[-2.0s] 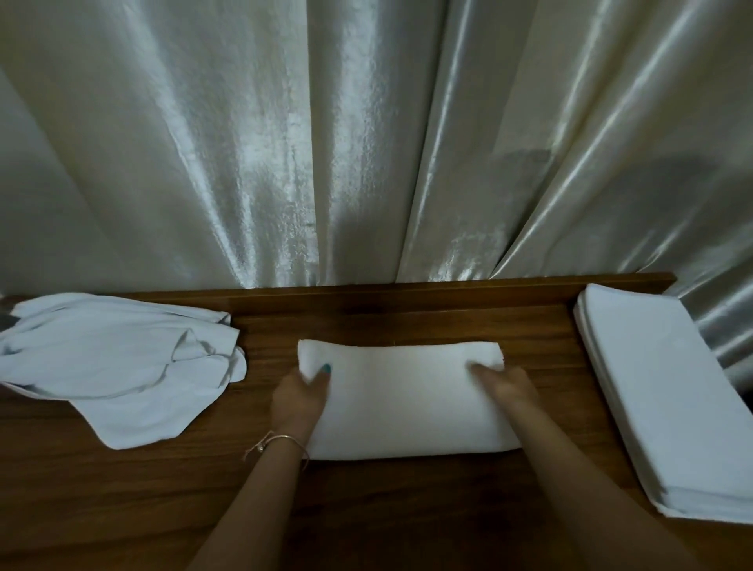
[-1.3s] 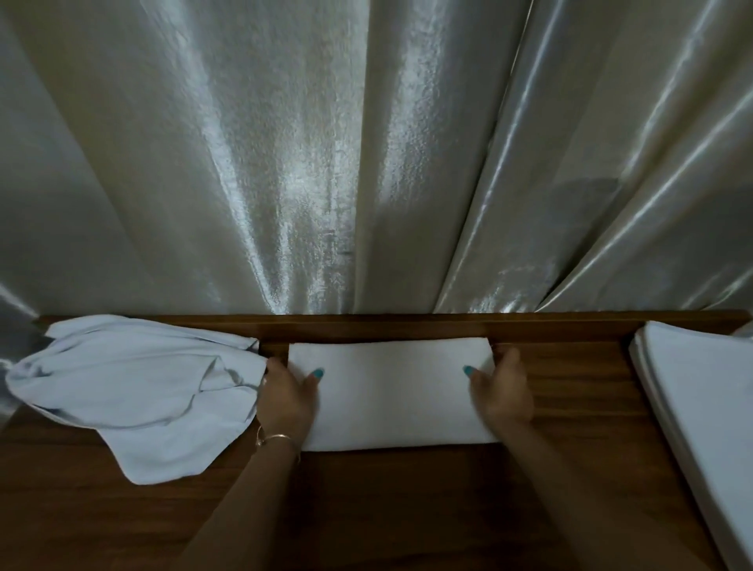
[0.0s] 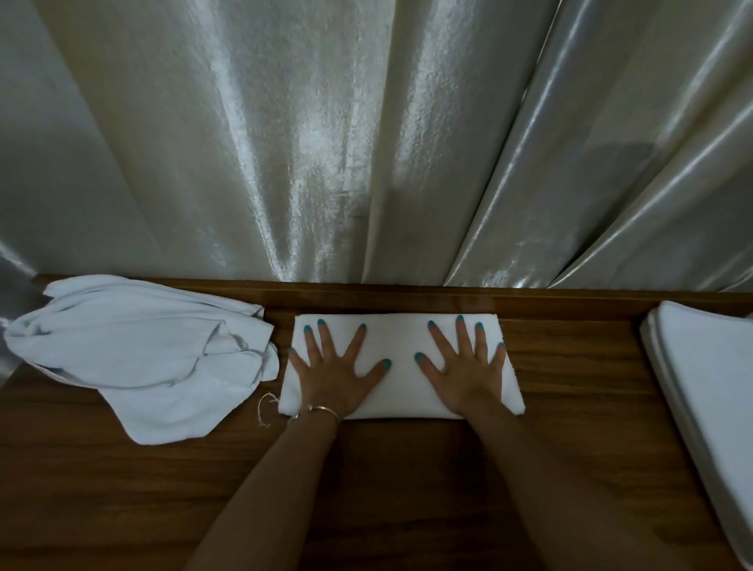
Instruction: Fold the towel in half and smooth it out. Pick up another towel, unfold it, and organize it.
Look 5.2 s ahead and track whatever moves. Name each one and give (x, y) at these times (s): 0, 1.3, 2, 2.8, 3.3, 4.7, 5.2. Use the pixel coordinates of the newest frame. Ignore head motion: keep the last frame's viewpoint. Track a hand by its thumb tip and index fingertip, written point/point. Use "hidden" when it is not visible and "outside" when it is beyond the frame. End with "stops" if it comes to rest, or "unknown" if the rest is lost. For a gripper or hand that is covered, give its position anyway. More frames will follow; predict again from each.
white towel: (135, 333) (154, 315) (4, 318) (240, 309) (257, 245) (80, 303) (124, 360)
left hand: (385, 360)/(360, 322) (6, 320)/(5, 307) outside outside outside unknown
right hand: (421, 353)/(437, 318) (32, 309)/(26, 257) outside/(11, 62) (562, 74)/(613, 54) (689, 120)/(642, 80) (283, 330)/(284, 357) (318, 70)/(286, 68)

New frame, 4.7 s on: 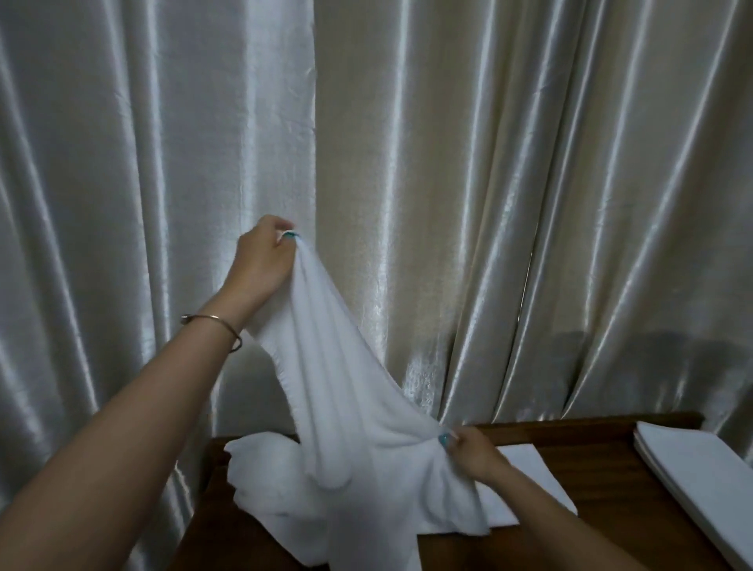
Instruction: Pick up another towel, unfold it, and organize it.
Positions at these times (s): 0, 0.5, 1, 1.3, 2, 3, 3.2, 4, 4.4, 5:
white towel: (359, 424) (397, 443) (442, 415) (441, 411) (457, 438) (448, 440) (424, 424) (398, 372) (412, 386) (418, 383)
left hand: (285, 233)/(293, 233) (324, 313)/(315, 324) (410, 329)/(430, 321) (426, 343)/(452, 311) (455, 335)/(471, 327) (426, 308)/(443, 335) (389, 285)/(404, 309) (291, 272)/(299, 300) (298, 273)/(305, 299) (296, 277)/(303, 301)
right hand: (439, 437)/(439, 454) (486, 337)/(478, 338) (454, 345)/(443, 317) (447, 336)/(454, 317) (445, 325)/(447, 317) (432, 327)/(454, 334) (433, 377)/(458, 379) (510, 329)/(514, 336) (515, 307)/(537, 333) (524, 315)/(525, 293)

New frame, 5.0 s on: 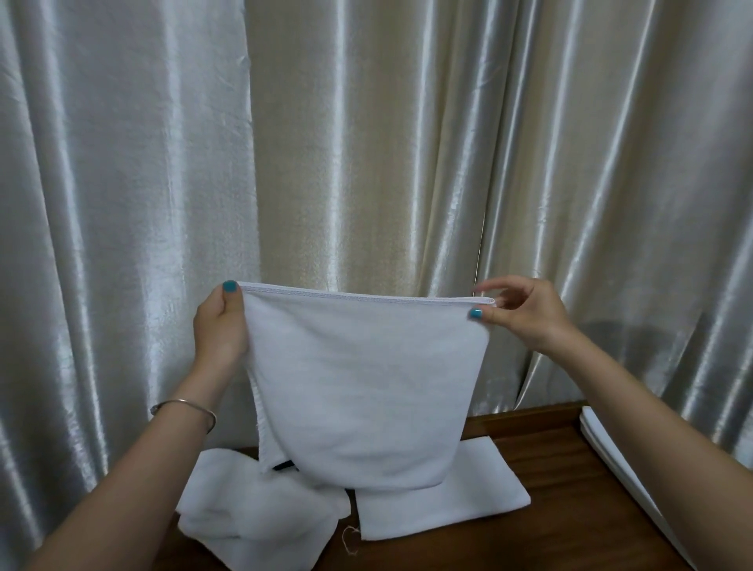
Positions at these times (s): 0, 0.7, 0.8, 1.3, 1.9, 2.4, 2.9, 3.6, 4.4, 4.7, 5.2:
white towel: (365, 389) (398, 449) (396, 440) (401, 433) (395, 443) (387, 418) (375, 432) (397, 457) (471, 387) (484, 385) (515, 381)
left hand: (231, 282)/(239, 309) (288, 331)/(290, 349) (300, 331)/(305, 351) (366, 319)/(387, 344) (370, 325)/(394, 333) (351, 312)/(365, 327) (337, 309)/(346, 326) (412, 336)/(412, 345) (427, 469)/(432, 449) (410, 445)/(419, 447) (489, 427)/(466, 377)
right hand: (469, 313)/(470, 291) (473, 337)/(483, 344) (457, 337)/(474, 349) (386, 322)/(386, 323) (377, 335)/(374, 330) (413, 344)/(407, 308) (420, 343)/(436, 348) (396, 377)/(409, 369) (472, 287)/(473, 285) (526, 283)/(527, 278) (511, 288)/(508, 277)

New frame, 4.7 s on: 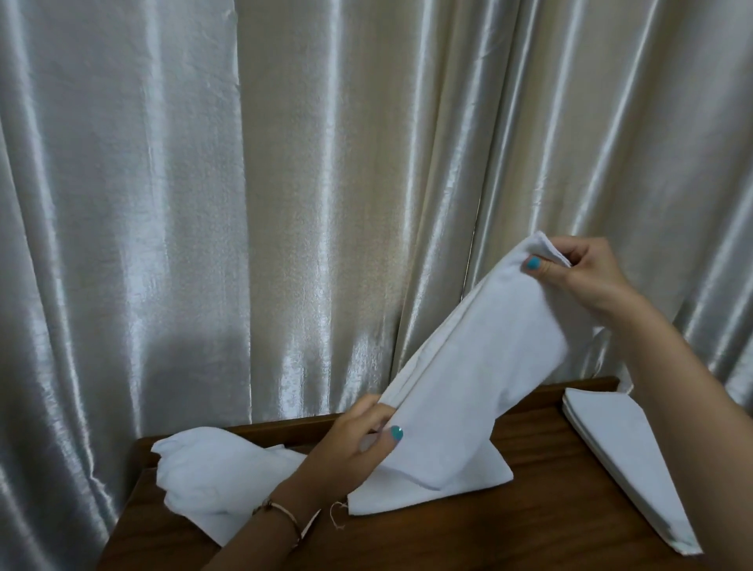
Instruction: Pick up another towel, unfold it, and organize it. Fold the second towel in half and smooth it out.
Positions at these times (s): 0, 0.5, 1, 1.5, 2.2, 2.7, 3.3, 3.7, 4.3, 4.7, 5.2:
white towel: (476, 365) (510, 359) (517, 360) (520, 348) (509, 338) (502, 362) (468, 390) (469, 424) (442, 424) (429, 436) (421, 453)
left hand: (401, 423)/(410, 425) (480, 406)/(458, 357) (481, 396)/(482, 381) (430, 414)/(434, 423) (417, 416)/(430, 406) (388, 402)/(397, 398) (358, 366)/(362, 395) (385, 394)/(394, 408) (367, 398)/(359, 396) (362, 436)/(363, 442) (357, 456)/(346, 459)
right hand: (522, 263)/(523, 259) (508, 268)/(505, 256) (513, 270)/(515, 261) (526, 249)/(523, 234) (528, 228)/(533, 223) (548, 258)/(550, 262) (533, 310)/(533, 322) (526, 354)/(520, 361) (483, 388)/(479, 396) (477, 412)/(473, 411) (472, 427)/(472, 416)

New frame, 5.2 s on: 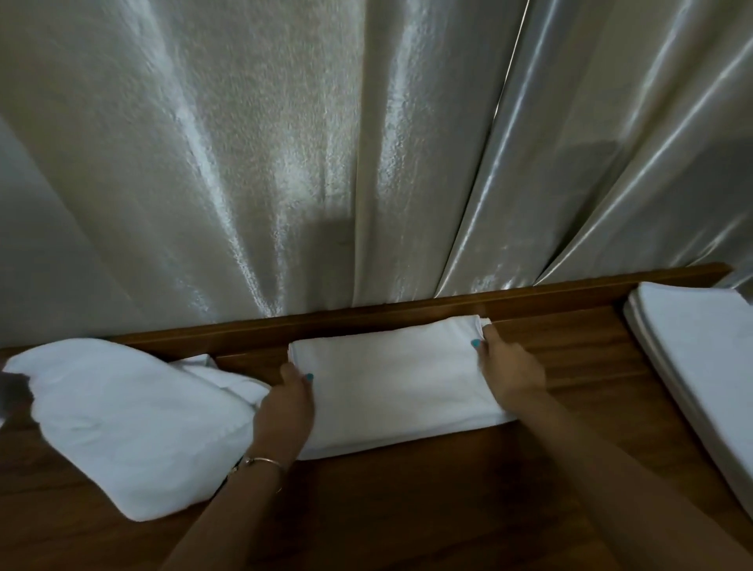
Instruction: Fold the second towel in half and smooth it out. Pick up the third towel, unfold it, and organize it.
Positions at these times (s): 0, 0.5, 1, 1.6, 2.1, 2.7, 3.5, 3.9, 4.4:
white towel: (394, 386) (407, 394) stops
white towel with stitched hem: (135, 418) (135, 418) (135, 418) (135, 418) (143, 428) (71, 460) hidden hidden hidden
left hand: (307, 376)/(294, 377) (397, 375)/(384, 337) (358, 377)/(321, 338) (344, 376)/(319, 342) (177, 479)/(147, 406) (37, 460)/(60, 446) unknown
right hand: (482, 338)/(485, 320) (398, 371)/(389, 338) (444, 350)/(470, 317) (440, 355)/(464, 325) (255, 412)/(250, 377) (71, 452)/(80, 438) unknown

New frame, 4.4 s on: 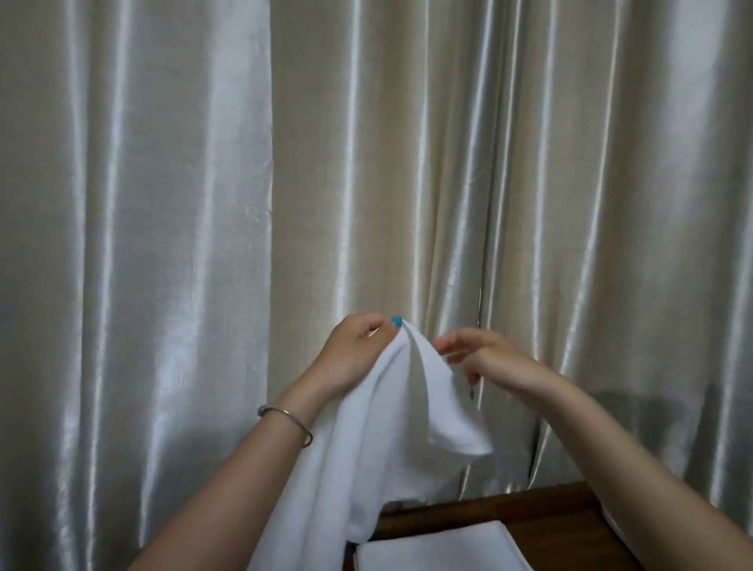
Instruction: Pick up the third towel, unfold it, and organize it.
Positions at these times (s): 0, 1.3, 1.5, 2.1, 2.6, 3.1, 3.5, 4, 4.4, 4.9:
white towel with stitched hem: (371, 447) (437, 438) (452, 445) (409, 476) (410, 472) (387, 434) (374, 465) (406, 457) (402, 458) (409, 479)
left hand: (396, 319)/(382, 346) (297, 405)/(286, 424) (279, 407)/(280, 421) (302, 343)/(292, 356) (383, 341)/(380, 336) (380, 292)/(397, 302) (386, 318)/(380, 318) (368, 319)/(382, 311) (382, 326)/(393, 320) (379, 333)/(395, 327)
right hand: (463, 373)/(436, 359) (556, 265)/(541, 254) (582, 279)/(572, 269) (548, 336)/(545, 344) (437, 327)/(420, 326) (377, 328)/(408, 318) (378, 322)/(396, 335) (383, 316)/(374, 308) (391, 324)/(406, 318) (381, 337)/(377, 330)

